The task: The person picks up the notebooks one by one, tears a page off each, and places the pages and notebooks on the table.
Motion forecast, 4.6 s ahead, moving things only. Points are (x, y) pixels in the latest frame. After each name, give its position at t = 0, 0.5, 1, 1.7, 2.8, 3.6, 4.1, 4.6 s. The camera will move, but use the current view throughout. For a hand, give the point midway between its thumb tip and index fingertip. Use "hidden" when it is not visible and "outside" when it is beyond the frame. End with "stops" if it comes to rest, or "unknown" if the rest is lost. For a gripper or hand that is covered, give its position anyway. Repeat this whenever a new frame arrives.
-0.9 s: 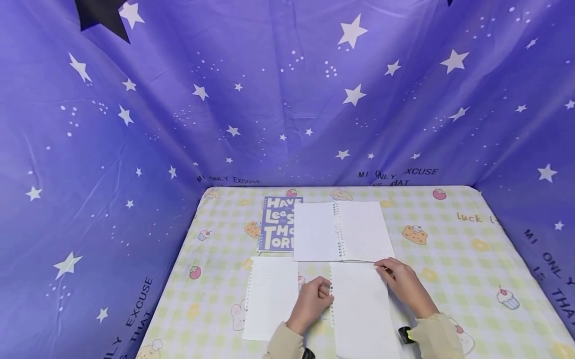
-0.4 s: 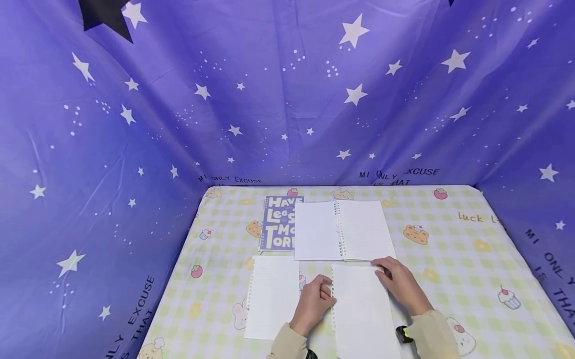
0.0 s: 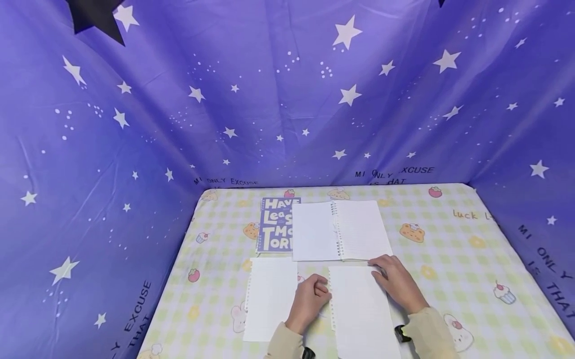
light purple spiral notebook: (341, 230) (341, 230) (341, 232) (341, 231) (343, 229) (350, 228) (355, 228) (359, 227)
left hand: (336, 290) (315, 264) (305, 257) (302, 254) (311, 236) (328, 230) (340, 232) (347, 237)
right hand: (380, 268) (366, 257) (348, 250) (345, 252) (347, 252) (340, 244) (347, 234) (357, 230)

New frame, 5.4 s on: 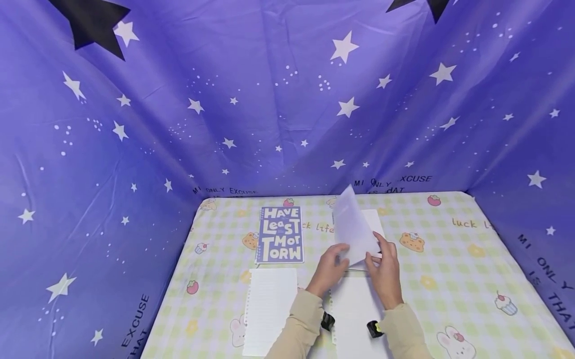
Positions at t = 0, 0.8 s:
left hand: (357, 254) (364, 264)
right hand: (379, 244) (393, 256)

